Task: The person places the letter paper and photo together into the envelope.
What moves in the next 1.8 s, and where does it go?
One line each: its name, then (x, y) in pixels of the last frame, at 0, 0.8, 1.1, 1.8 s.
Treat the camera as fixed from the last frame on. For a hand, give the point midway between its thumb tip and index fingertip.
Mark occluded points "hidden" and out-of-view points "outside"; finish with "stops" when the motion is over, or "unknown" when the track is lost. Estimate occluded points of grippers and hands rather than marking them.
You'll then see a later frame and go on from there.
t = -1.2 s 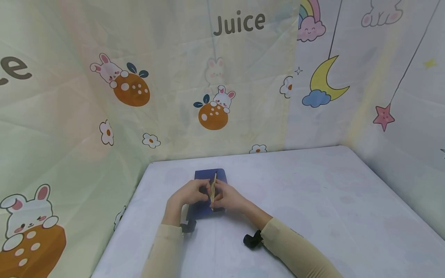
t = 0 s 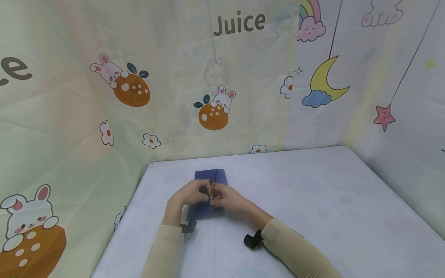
left hand: (209, 197) (211, 198) (216, 200) (217, 202)
right hand: (210, 195) (212, 196) (217, 189) (222, 185)

